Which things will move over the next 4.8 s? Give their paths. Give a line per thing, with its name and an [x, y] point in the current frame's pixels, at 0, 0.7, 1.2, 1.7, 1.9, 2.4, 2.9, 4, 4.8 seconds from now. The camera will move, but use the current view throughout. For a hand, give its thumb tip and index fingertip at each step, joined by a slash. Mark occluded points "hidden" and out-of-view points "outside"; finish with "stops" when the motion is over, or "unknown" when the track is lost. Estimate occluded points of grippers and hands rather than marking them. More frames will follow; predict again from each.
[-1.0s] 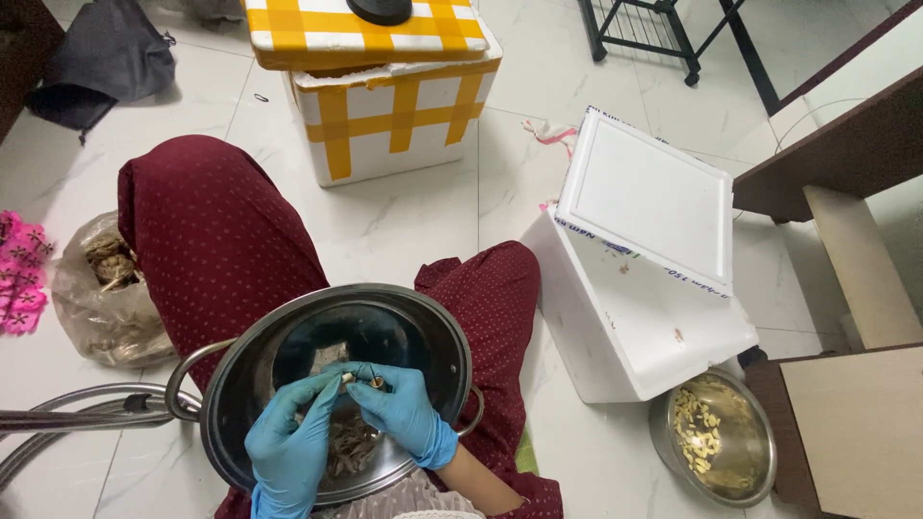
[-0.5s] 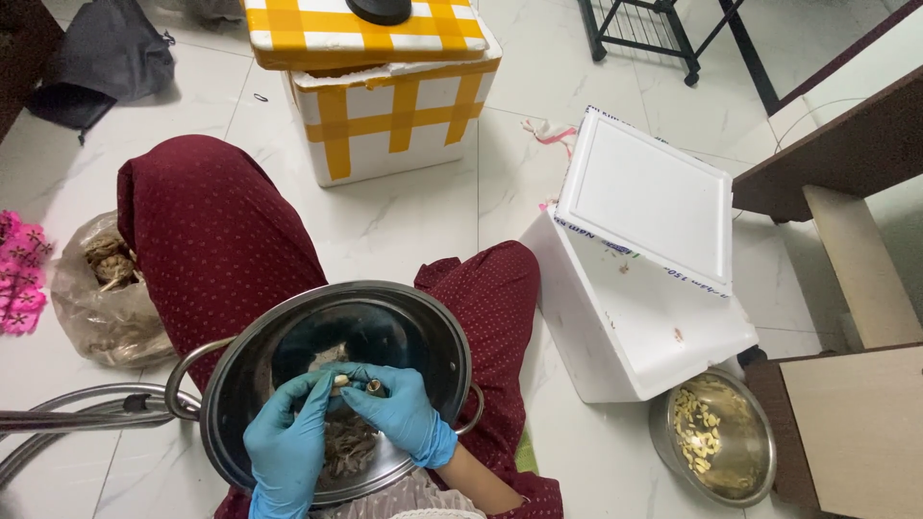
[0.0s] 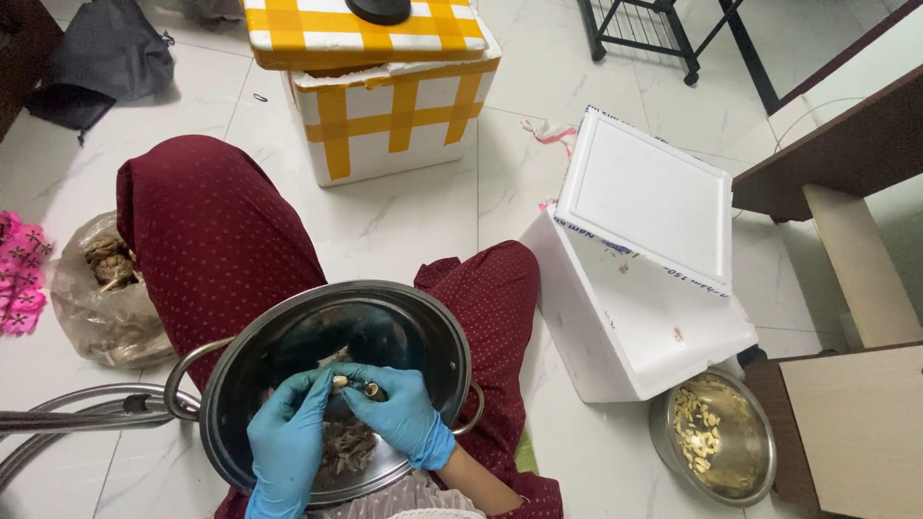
small paring knife: [371, 389] [379, 377] [387, 366] [387, 367] [388, 368] [388, 369] [378, 379] [379, 378] [391, 368]
left hand: [326, 381]/[329, 373] [350, 389]/[346, 372] [346, 391]/[344, 370] [340, 387]/[345, 370] [339, 385]/[343, 371] [353, 392]/[345, 384] [342, 389]/[336, 390] stops
right hand: [344, 392]/[337, 364] [347, 380]/[337, 357] [352, 376]/[348, 352] [352, 371]/[347, 351] [352, 369]/[349, 348] [359, 369]/[350, 350] [350, 381]/[358, 398] [351, 381]/[351, 393] [363, 359]/[356, 380]

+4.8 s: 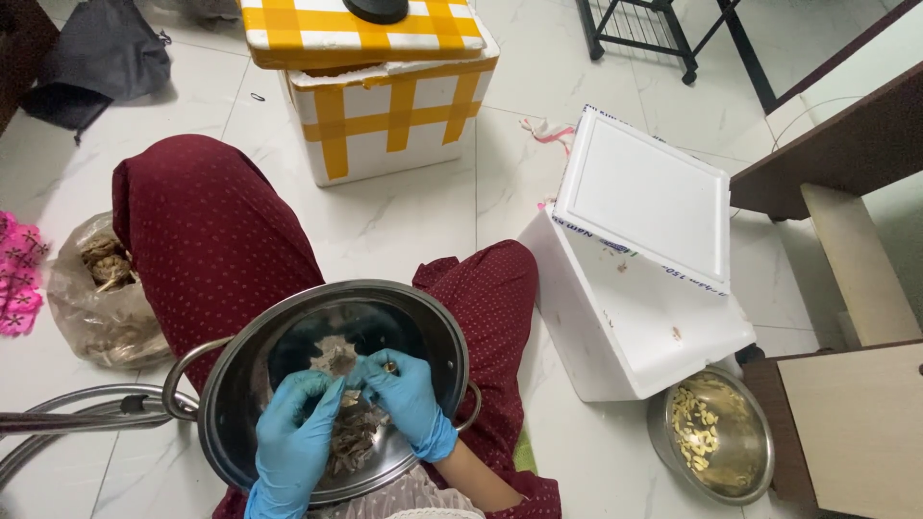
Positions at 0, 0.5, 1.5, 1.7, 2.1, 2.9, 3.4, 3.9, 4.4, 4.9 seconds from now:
small paring knife: [389, 368] [376, 379] [373, 397] [375, 391] [378, 387] [395, 370] [380, 382] [384, 378] [376, 396] [367, 395]
left hand: [340, 389]/[337, 387] [321, 383]/[310, 369] [324, 377]/[327, 387] [335, 389]/[332, 384] [338, 389]/[340, 393] [330, 381]/[337, 388] [327, 379]/[332, 381] [333, 384]/[337, 387] [347, 396]/[348, 388] [328, 389]/[333, 386]
right hand: [361, 359]/[355, 379] [342, 382]/[346, 385] [344, 395]/[348, 388] [349, 384]/[355, 381] [354, 380]/[354, 376] [364, 358]/[358, 351] [342, 385]/[351, 382] [357, 375]/[354, 395] [343, 411]/[344, 414] [330, 408]/[345, 406]

